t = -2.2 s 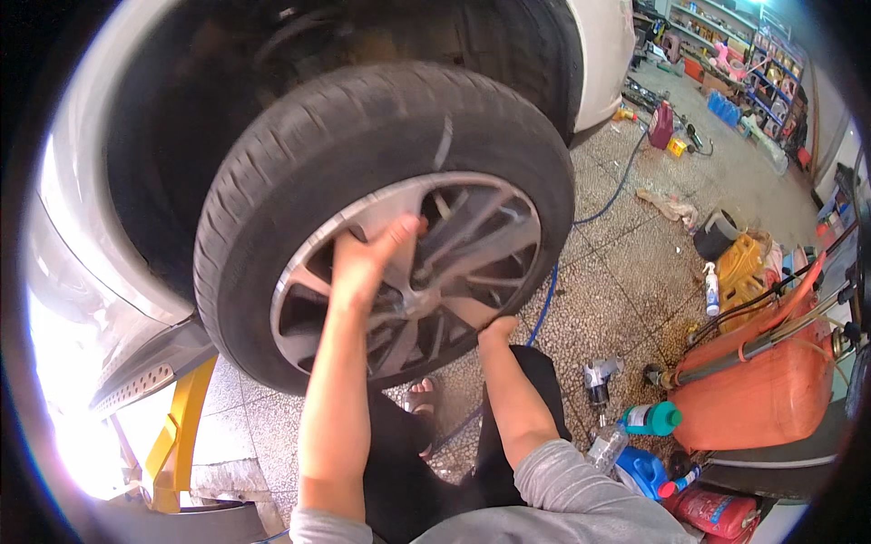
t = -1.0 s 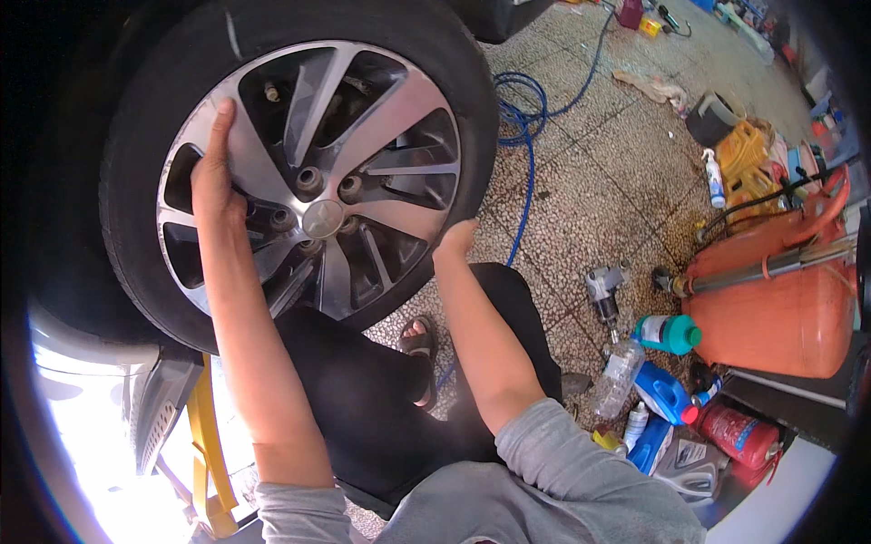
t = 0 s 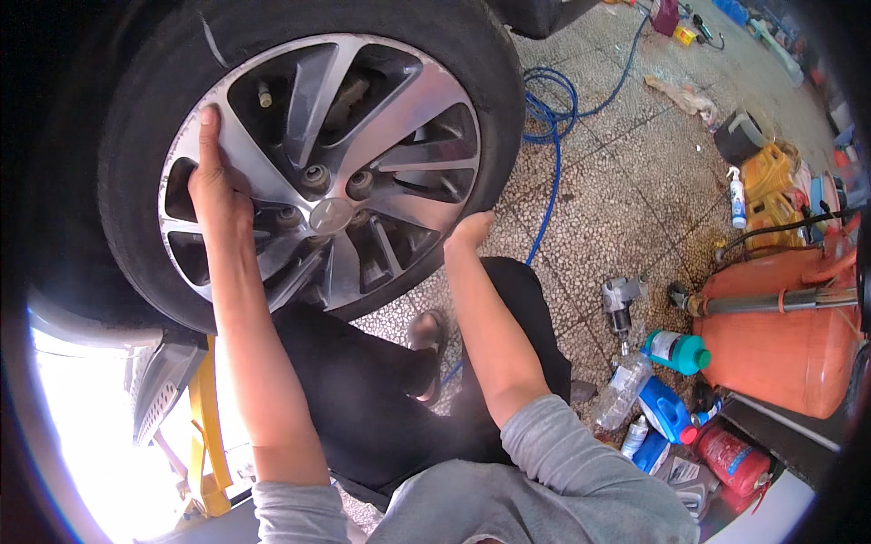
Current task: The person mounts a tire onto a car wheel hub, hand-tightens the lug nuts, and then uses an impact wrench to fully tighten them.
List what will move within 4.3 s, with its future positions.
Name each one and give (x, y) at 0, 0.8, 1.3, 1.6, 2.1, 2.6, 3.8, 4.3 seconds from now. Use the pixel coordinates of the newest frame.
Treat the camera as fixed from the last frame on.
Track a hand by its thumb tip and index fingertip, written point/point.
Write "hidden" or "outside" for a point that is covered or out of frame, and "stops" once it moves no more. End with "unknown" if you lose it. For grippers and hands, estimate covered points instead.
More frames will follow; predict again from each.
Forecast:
car wheel with black tire and alloy rim: (316, 170) (317, 160) (311, 153) (310, 149) (306, 162) (312, 130) (309, 139) (314, 149)
left hand: (209, 115)/(228, 121) (206, 134)/(231, 132) (201, 146)/(220, 133) (202, 159)/(219, 149) (119, 187)/(90, 155) (163, 168)/(100, 122) (155, 176)/(101, 137) unknown
right hand: (490, 214)/(473, 212) (498, 202)/(477, 194) (489, 198)/(471, 190) (478, 195)/(462, 181) (468, 199)/(451, 188) (466, 199)/(453, 193) (460, 178)/(453, 181) (460, 183)/(452, 184)

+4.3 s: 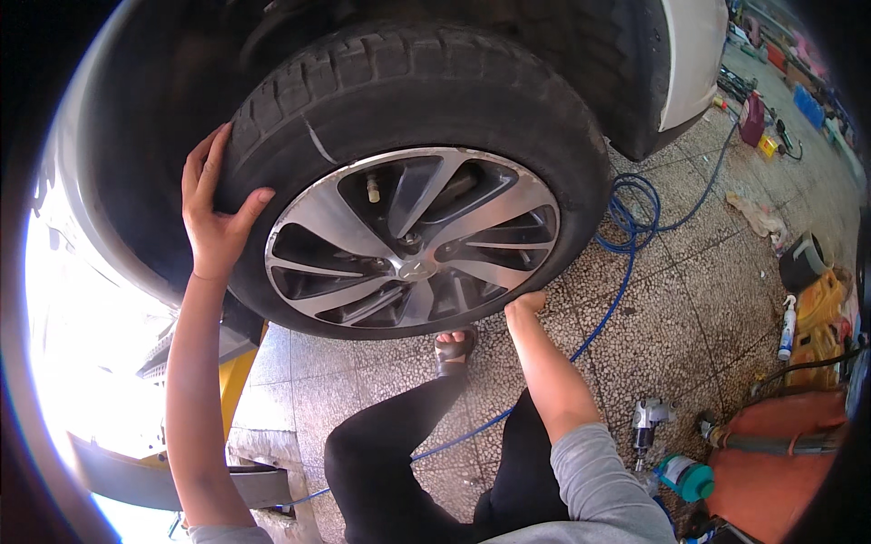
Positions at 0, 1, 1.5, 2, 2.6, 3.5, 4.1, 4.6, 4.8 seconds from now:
silver lug nut: hidden hidden hidden hidden (467, 268) (451, 255) stops
right hand: (535, 275)/(528, 274) (511, 295)/(501, 295) (647, 440)/(649, 440) (612, 473)/(614, 473) (463, 270)/(470, 263) (464, 246)/(441, 268) (460, 245)/(433, 265) (454, 250)/(439, 271) (454, 253)/(440, 270)

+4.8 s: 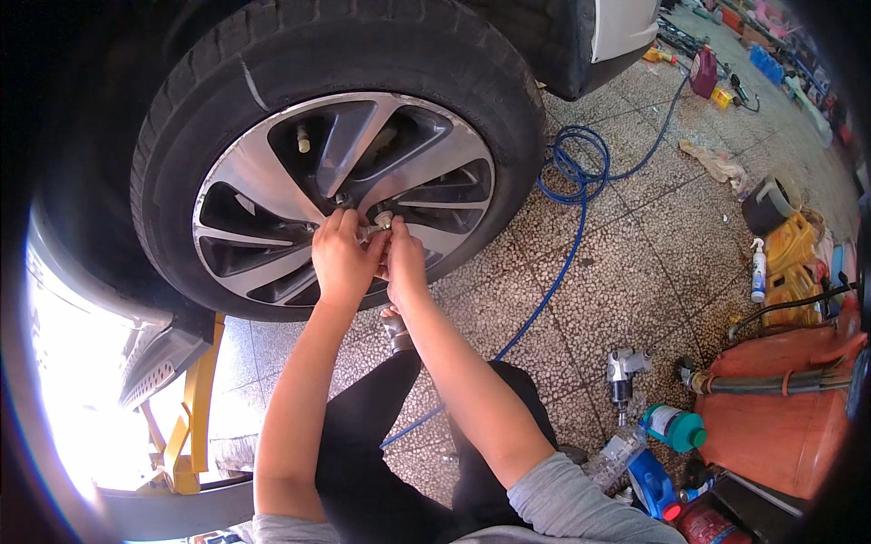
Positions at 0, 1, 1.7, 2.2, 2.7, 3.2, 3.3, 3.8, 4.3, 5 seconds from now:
silver lug nut: (385, 219) (383, 217) (382, 217) (382, 217) (382, 216) (372, 218) (366, 215) (356, 205) (374, 211) (385, 207)
left hand: (377, 232)/(360, 228) (372, 236)/(364, 230) (380, 234)/(365, 231) (381, 234)/(364, 228) (380, 234)/(365, 229) (365, 237)/(356, 224) (355, 236)/(350, 225) (340, 234)/(335, 215) (358, 246)/(352, 234) (481, 427)/(474, 416)
right hand: (390, 216)/(377, 236) (383, 215)/(366, 245) (392, 211)/(381, 232) (392, 211)/(377, 228) (396, 210)/(377, 227) (383, 212)/(363, 239) (374, 205)/(353, 233) (370, 202)/(355, 225) (381, 206)/(374, 235) (398, 200)/(372, 222)

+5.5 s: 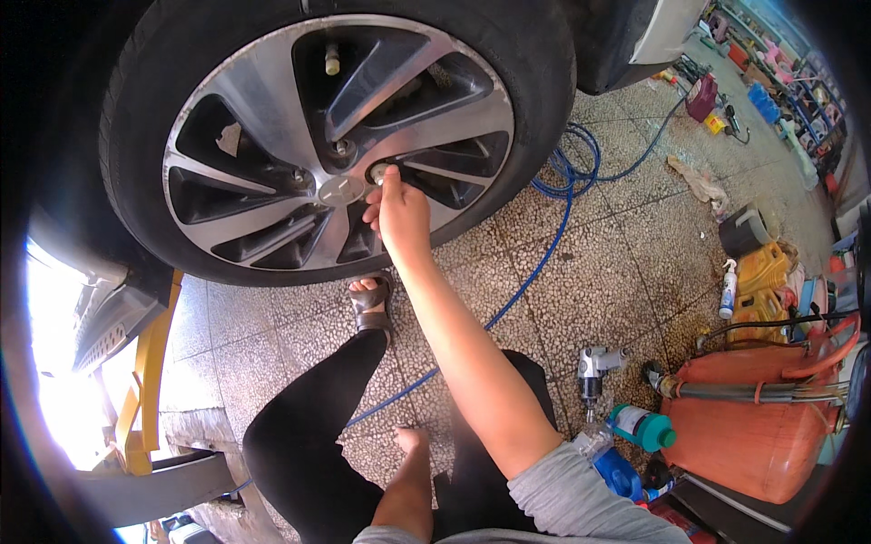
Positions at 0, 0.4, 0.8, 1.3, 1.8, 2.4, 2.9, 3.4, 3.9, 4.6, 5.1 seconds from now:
silver lug nut: hidden (372, 273) (311, 205) (291, 191) (296, 182) stops
left hand: (423, 429)/(395, 427) (384, 275)/(373, 271) (307, 197)/(311, 207) (302, 187)/(305, 196) (299, 178)/(306, 208) (295, 187)/(301, 208) (303, 186)/(296, 200) (305, 184)/(298, 204) (298, 183)/(314, 208) (294, 184)/(311, 204) (306, 187)/(299, 207)
right hand: (379, 168)/(375, 200) (381, 165)/(372, 199) (384, 167)/(369, 200) (390, 169)/(375, 199) (376, 170)/(365, 199) (379, 167)/(367, 196) (385, 166)/(369, 197) (386, 166)/(368, 197) (384, 165)/(366, 195) (376, 166)/(362, 194) (314, 185)/(303, 219)

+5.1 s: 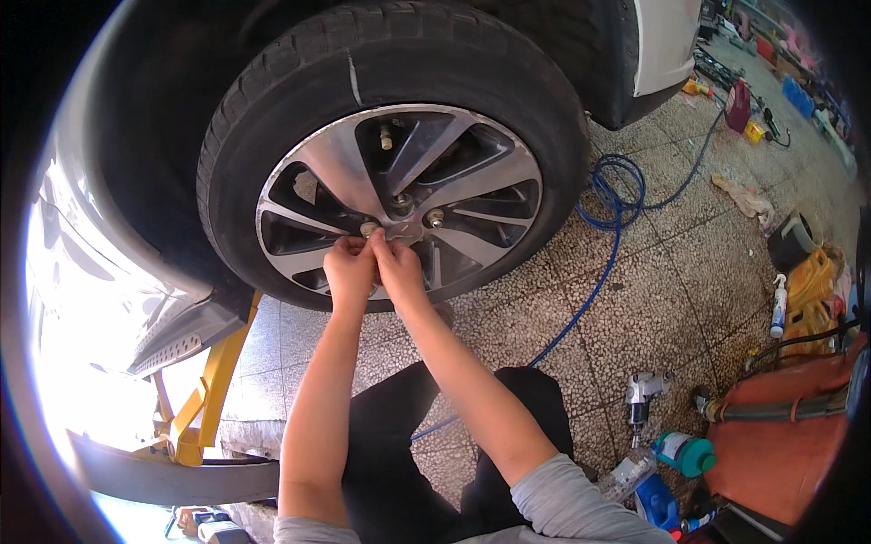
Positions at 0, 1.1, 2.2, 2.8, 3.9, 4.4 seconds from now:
silver lug nut: (370, 230) (371, 231) (371, 229) (371, 229) (387, 217) (386, 217)
left hand: (374, 230)/(369, 246) (371, 247)/(348, 248) (224, 197)/(203, 181) (227, 177)/(203, 162) (327, 85)/(276, 44) (328, 85)/(274, 45)
right hand: (381, 228)/(372, 256) (377, 229)/(364, 240) (556, 232)/(584, 220) (542, 234)/(565, 218) (393, 232)/(399, 246) (383, 221)/(393, 248)

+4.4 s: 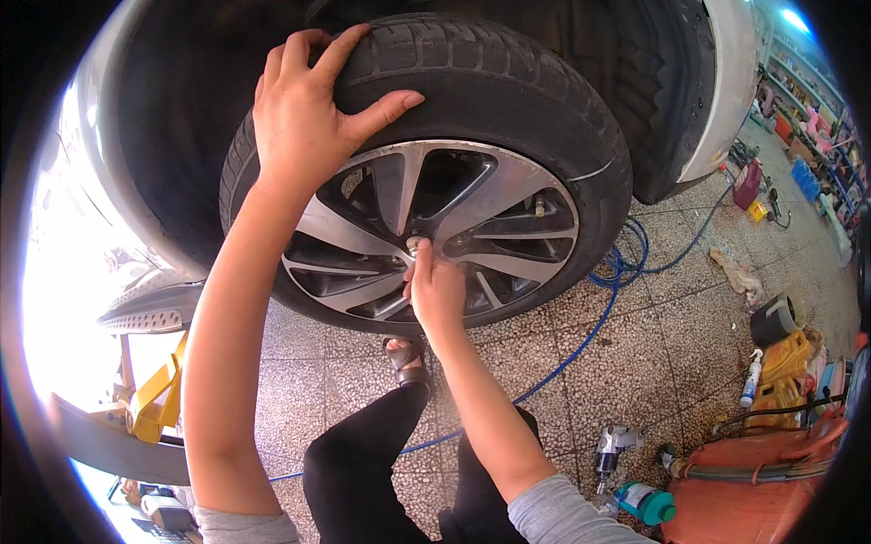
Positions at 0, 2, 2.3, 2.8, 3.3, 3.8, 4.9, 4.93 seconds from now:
right hand: (410, 247)/(413, 275) (431, 243)/(449, 262) (429, 248)/(438, 266) (423, 242)/(434, 264) stops

